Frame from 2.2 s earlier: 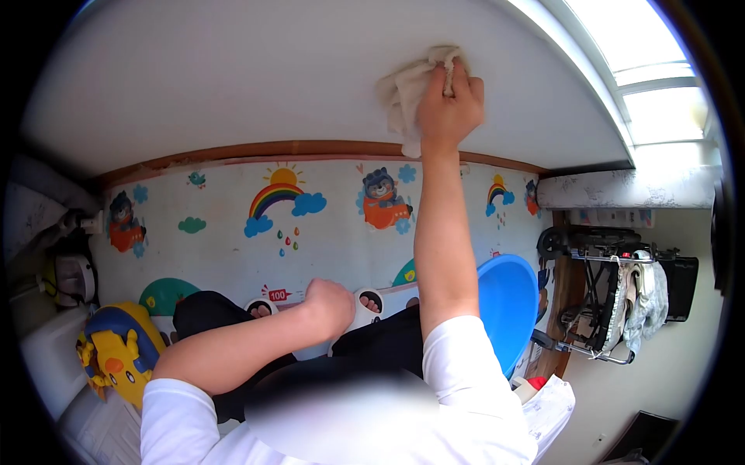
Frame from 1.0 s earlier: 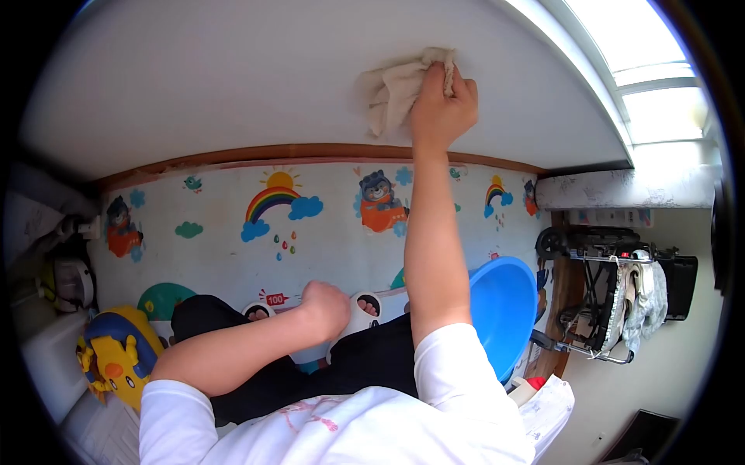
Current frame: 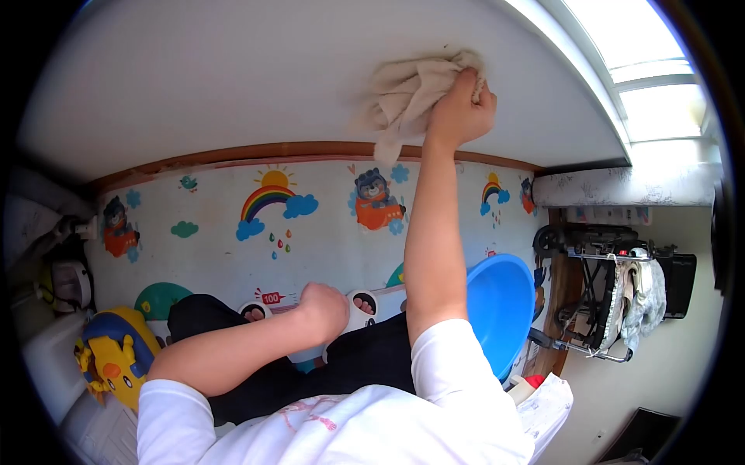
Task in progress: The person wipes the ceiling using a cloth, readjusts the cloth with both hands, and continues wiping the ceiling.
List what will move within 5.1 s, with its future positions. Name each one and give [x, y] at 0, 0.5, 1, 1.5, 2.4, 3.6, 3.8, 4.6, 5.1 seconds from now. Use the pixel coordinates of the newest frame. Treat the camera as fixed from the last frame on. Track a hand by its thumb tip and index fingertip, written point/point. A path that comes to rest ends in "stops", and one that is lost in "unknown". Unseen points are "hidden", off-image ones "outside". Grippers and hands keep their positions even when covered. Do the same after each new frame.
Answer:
beige cleaning cloth: [412, 93] [396, 90] [362, 96] [382, 99] [370, 107] [376, 105] [395, 88] [398, 99] [398, 104]
right hand: [462, 70]/[464, 69] [440, 62]/[438, 68] [401, 62]/[403, 73] [426, 63]/[429, 67] [414, 70]/[413, 76] [414, 65]/[415, 65] [436, 66]/[443, 61] [432, 61]/[445, 51] [429, 76]/[439, 64]

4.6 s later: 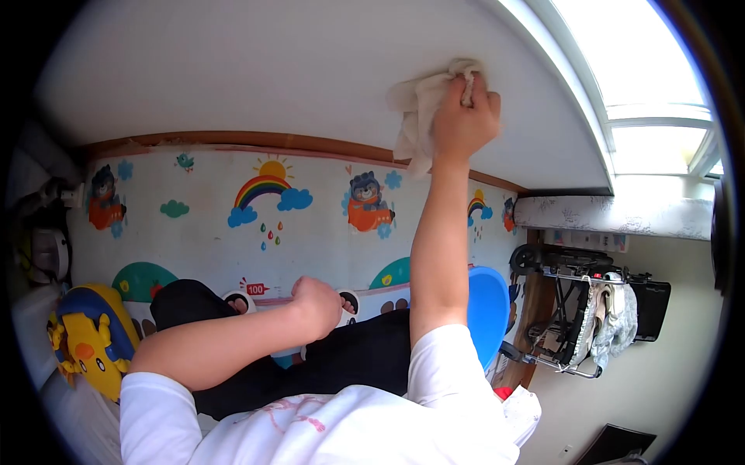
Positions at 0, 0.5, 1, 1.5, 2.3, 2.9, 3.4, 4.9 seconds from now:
beige cleaning cloth: [421, 109] [418, 114] [424, 111] [415, 112] [413, 111] [412, 110] [418, 115] [435, 103]
right hand: [460, 81]/[472, 74] [451, 93]/[462, 84] [455, 89]/[465, 81] [449, 87]/[458, 80] [447, 87]/[457, 78] [450, 85]/[459, 77] [457, 86]/[465, 78] [469, 83]/[480, 75]

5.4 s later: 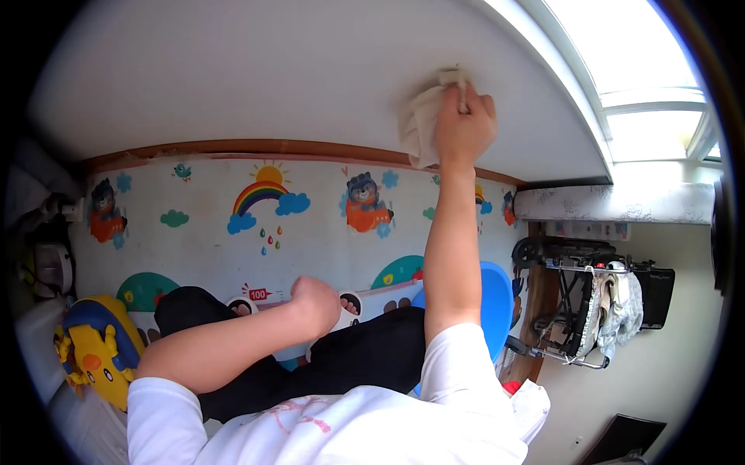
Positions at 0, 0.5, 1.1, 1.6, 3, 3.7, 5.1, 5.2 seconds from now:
beige cleaning cloth: [423, 116] [424, 109] [437, 108] [418, 108] [348, 144] [368, 149] [357, 139] [353, 136]
left hand: [312, 325]/[319, 306] [309, 330]/[318, 307] [322, 316]/[321, 304] [319, 318]/[318, 307] [361, 155]/[327, 131] [359, 162]/[350, 138] [329, 132]/[329, 115] [327, 130]/[325, 113]
right hand: [455, 89]/[463, 79] [469, 83]/[478, 76] [468, 82]/[478, 76] [458, 77]/[466, 69] [412, 145]/[397, 139] [370, 152]/[366, 148] [395, 147]/[372, 146] [386, 147]/[368, 148]

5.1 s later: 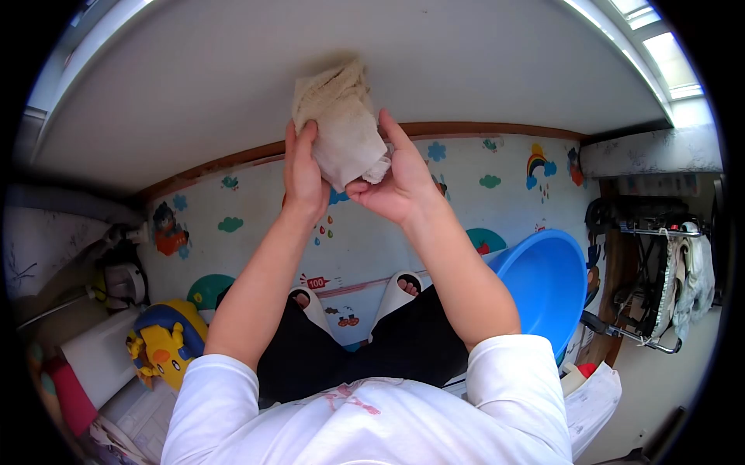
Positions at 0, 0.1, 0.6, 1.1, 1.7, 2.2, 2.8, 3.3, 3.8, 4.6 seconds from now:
beige cleaning cloth: [341, 121] [336, 119] [346, 118] [361, 122] [401, 118] [394, 123] [385, 111] [395, 119] stops
left hand: [311, 122]/[314, 105] [308, 121]/[311, 104] [311, 123]/[316, 106] [329, 130]/[333, 115] [368, 151]/[388, 151] [379, 170]/[389, 165] [377, 164]/[386, 155] [383, 172]/[393, 165] [390, 181]/[396, 172] [389, 179]/[395, 170]
right hand: [379, 118]/[357, 123] [369, 120]/[351, 127] [378, 106]/[372, 112] [423, 87]/[415, 96] [441, 41]/[444, 30] [413, 52]/[423, 36] [418, 31]/[442, 16] [423, 46]/[434, 26] [423, 49]/[433, 29] [431, 40]/[443, 26]

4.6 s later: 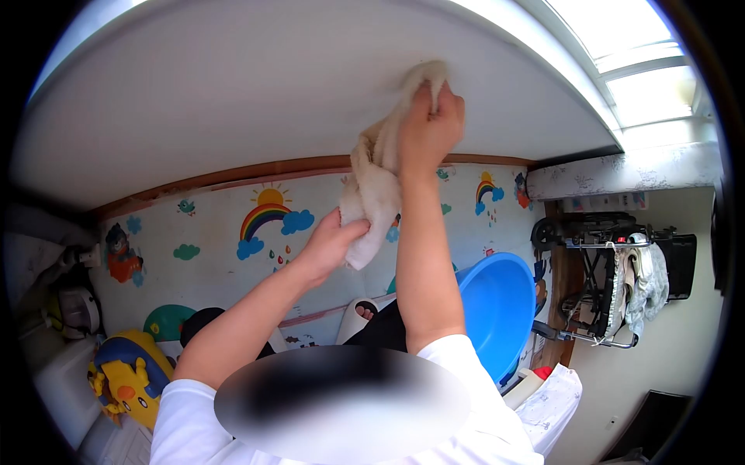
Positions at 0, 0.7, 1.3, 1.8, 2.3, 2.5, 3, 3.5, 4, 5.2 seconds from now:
beige cleaning cloth: [380, 163] [363, 159] [383, 164] [388, 160] [384, 163] [372, 169] [381, 171] [375, 170] [379, 171] [373, 170]
left hand: [365, 221]/[368, 210] [360, 218]/[365, 205] [360, 224]/[359, 213] [366, 224]/[368, 215] [368, 235]/[369, 220] [365, 238]/[366, 223] [370, 240]/[372, 226] [366, 238]/[368, 225] [365, 243]/[368, 227] [364, 247]/[367, 228]
right hand: [422, 89]/[434, 76] [387, 91]/[397, 69] [449, 104]/[448, 102] [437, 90]/[451, 83] [429, 81]/[440, 75] [397, 93]/[404, 85] [424, 83]/[431, 74] [410, 85]/[417, 77] [422, 78]/[426, 74] [423, 74]/[425, 78]

